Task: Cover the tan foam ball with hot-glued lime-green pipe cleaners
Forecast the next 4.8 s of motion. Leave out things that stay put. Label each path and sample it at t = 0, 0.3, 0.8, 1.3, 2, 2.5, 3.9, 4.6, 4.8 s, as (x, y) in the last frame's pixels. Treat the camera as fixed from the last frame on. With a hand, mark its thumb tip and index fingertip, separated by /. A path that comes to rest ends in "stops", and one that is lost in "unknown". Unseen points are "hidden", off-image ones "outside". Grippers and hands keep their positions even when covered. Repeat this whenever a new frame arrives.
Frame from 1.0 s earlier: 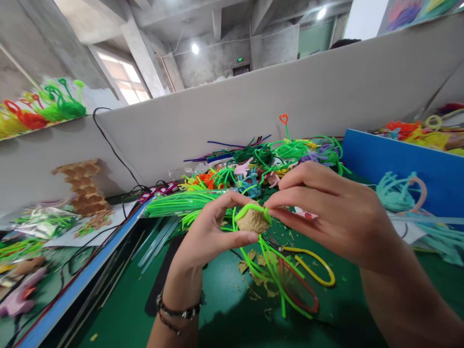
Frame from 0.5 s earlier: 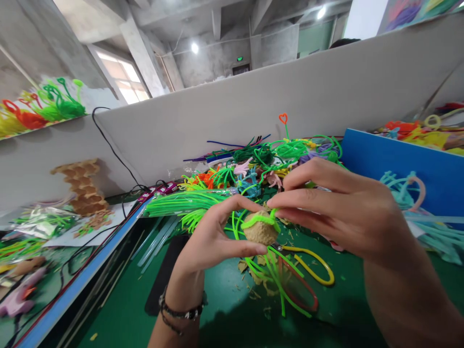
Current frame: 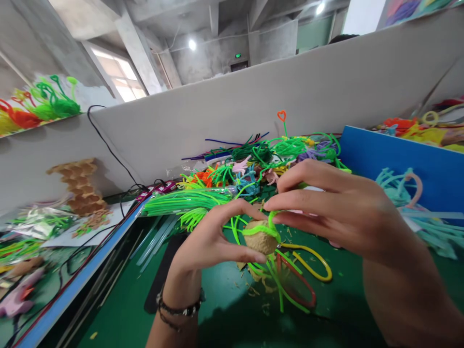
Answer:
tan foam ball: (260, 239) (261, 240) (255, 225) (247, 207) (249, 208) (253, 210) (243, 195) (239, 190) (233, 187)
lime-green pipe cleaner: (271, 224) (268, 228) (262, 216) (262, 201) (263, 204) (265, 204) (265, 193) (256, 193) (251, 192)
left hand: (273, 266)/(265, 225) (276, 267)/(264, 227) (266, 244)/(258, 213) (249, 214)/(258, 199) (248, 218)/(263, 204) (251, 216)/(262, 220) (242, 194)/(254, 187) (233, 184)/(247, 181) (226, 181)/(242, 178)
right hand: (278, 212)/(270, 211) (272, 217)/(268, 219) (264, 208)/(265, 213) (266, 195)/(264, 198) (268, 197)/(268, 201) (269, 196)/(270, 201) (270, 192)/(274, 198) (258, 201)/(260, 210) (253, 204)/(256, 211)

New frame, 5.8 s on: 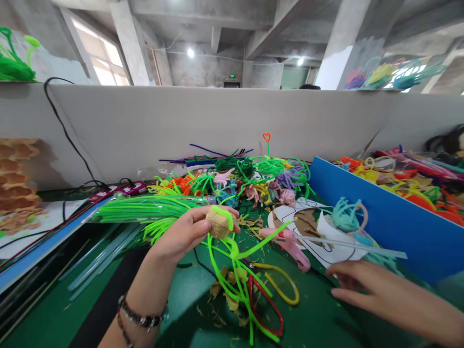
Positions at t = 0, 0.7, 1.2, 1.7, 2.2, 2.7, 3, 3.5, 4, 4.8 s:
tan foam ball: (219, 222) (209, 214) (211, 205) (218, 205) (220, 207) (222, 210) (221, 212) (222, 212) (222, 214) (226, 221)
lime-green pipe cleaner: (236, 252) (223, 248) (228, 232) (238, 233) (240, 237) (241, 245) (239, 248) (240, 250) (240, 252) (242, 256)
pink hot glue gun: (287, 241) (295, 177) (285, 161) (292, 166) (293, 184) (288, 188) (288, 187) (293, 185) stops
left hand: (214, 224)/(237, 220) (201, 209)/(225, 209) (206, 205)/(223, 199) (212, 199)/(227, 197) (215, 204)/(232, 200) (216, 205)/(236, 204) (216, 206)/(236, 205) (216, 207)/(237, 205) (215, 210)/(233, 209) (221, 224)/(238, 217)

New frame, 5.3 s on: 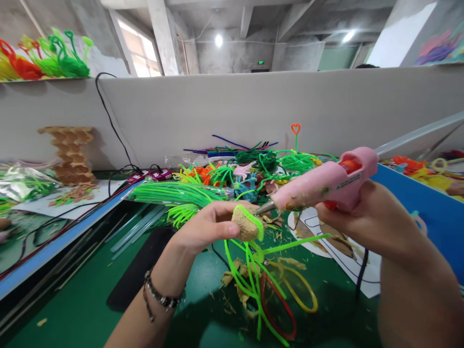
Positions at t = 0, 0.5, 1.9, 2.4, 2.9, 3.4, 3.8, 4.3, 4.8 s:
tan foam ball: (246, 224) (249, 229) (237, 207) (215, 225) (199, 205) (202, 202) (207, 203) (193, 195) (175, 186)
lime-green pipe cleaner: (260, 253) (261, 252) (250, 228) (233, 241) (225, 234) (229, 232) (232, 235) (220, 233) (209, 207)
pink hot glue gun: (329, 184) (327, 184) (353, 172) (301, 197) (295, 221) (292, 224) (290, 228) stops
curved tan cardboard scrap: (291, 263) (291, 263) (291, 263) (291, 263) (291, 263) (291, 263) (291, 263) (251, 267) (284, 277)
left hand: (242, 232)/(258, 228) (248, 241)/(271, 225) (241, 219)/(250, 186) (220, 250)/(236, 209) (197, 221)/(217, 191) (197, 211)/(220, 185) (204, 213)/(226, 190) (182, 198)/(209, 180) (161, 184)/(189, 172)
right hand: (320, 208)/(338, 214) (321, 204)/(342, 215) (331, 196)/(350, 205) (295, 207)/(303, 213) (291, 231)/(295, 234) (294, 232)/(294, 232) (293, 260)/(289, 248) (258, 241)/(254, 256) (287, 252)/(288, 264)

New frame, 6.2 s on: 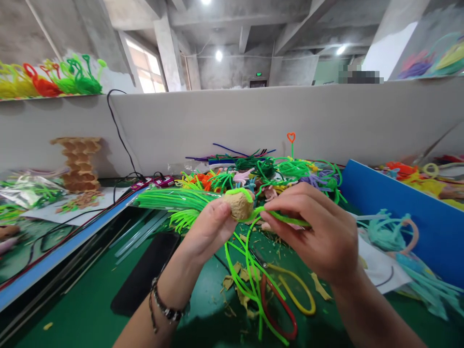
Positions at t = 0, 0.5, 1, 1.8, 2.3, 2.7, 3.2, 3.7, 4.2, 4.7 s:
tan foam ball: (239, 205) (255, 216) (254, 226) (267, 243) (267, 245) (276, 270) (282, 293) (282, 313) (277, 306) (269, 276)
lime-green pipe cleaner: (260, 211) (273, 219) (274, 224) (287, 241) (288, 244) (300, 268) (295, 286) (290, 299) (281, 294) (273, 266)
left hand: (233, 201)/(248, 198) (248, 211)/(269, 208) (251, 226)/(274, 228) (264, 246)/(283, 236) (262, 249)/(286, 235) (286, 318)/(305, 266) outside/(312, 302) outside/(311, 334) outside/(298, 326) (277, 315)/(293, 279)
right hand: (265, 214)/(265, 215) (275, 224)/(278, 229) (275, 225)/(281, 228) (295, 229)/(288, 231) (295, 235)/(294, 237) (301, 253)/(292, 254) (295, 273)/(285, 271) (284, 286)/(282, 278) (275, 281)/(279, 280) (269, 256)/(273, 260)

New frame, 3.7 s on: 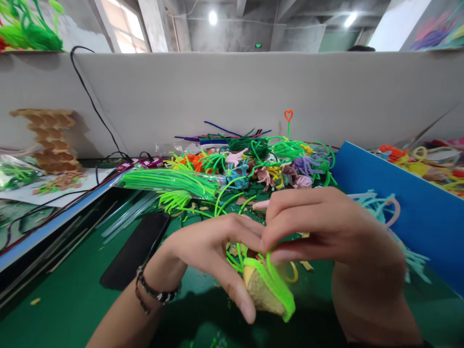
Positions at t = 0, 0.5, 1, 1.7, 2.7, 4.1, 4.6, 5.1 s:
tan foam ball: (265, 287) (261, 280) (254, 252) (244, 209) (241, 206) (238, 194) (235, 190) (233, 188)
lime-green pipe cleaner: (274, 275) (266, 269) (259, 242) (259, 207) (266, 187) (253, 156) (250, 155) (249, 154)
left hand: outside/(292, 305) (271, 331)/(280, 297) (259, 289)/(279, 255) (247, 220)/(261, 200) (247, 219)/(256, 196) (235, 209)/(247, 177) (239, 205)/(247, 175) (235, 202)/(247, 173)
right hand: (268, 262)/(267, 255) (260, 257)/(265, 256) (255, 233)/(259, 236) (263, 207)/(266, 208) (311, 183)/(303, 196) (284, 192)/(281, 200) (292, 182)/(284, 194) (275, 182)/(268, 192)

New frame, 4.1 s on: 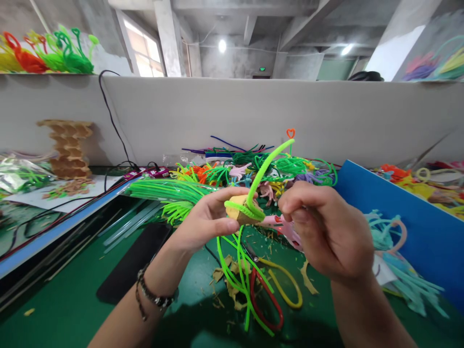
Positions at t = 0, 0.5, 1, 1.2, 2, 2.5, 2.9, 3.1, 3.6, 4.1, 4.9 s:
tan foam ball: (244, 210) (241, 206) (240, 204) (241, 206) (242, 207) (241, 206) (240, 203) (242, 200) (243, 206) (241, 206) (234, 198)
lime-green pipe cleaner: (259, 176) (256, 174) (255, 173) (258, 173) (262, 175) (260, 173) (254, 169) (241, 166) (252, 167) (261, 169) (241, 159)
left hand: (241, 225)/(253, 194) (245, 221)/(253, 192) (242, 218)/(252, 190) (242, 222)/(252, 191) (249, 226)/(254, 190) (253, 223)/(256, 191) (247, 213)/(253, 189) (243, 205)/(253, 187) (253, 222)/(252, 188) (253, 227)/(250, 189) (244, 217)/(240, 183)
right hand: (287, 211)/(284, 218) (295, 202)/(287, 212) (279, 201)/(272, 210) (278, 206)/(284, 200) (260, 218)/(267, 210) (263, 216)/(273, 215) (262, 218)/(271, 221) (269, 213)/(282, 210) (263, 208)/(261, 207) (263, 211)/(260, 216) (279, 201)/(288, 181)

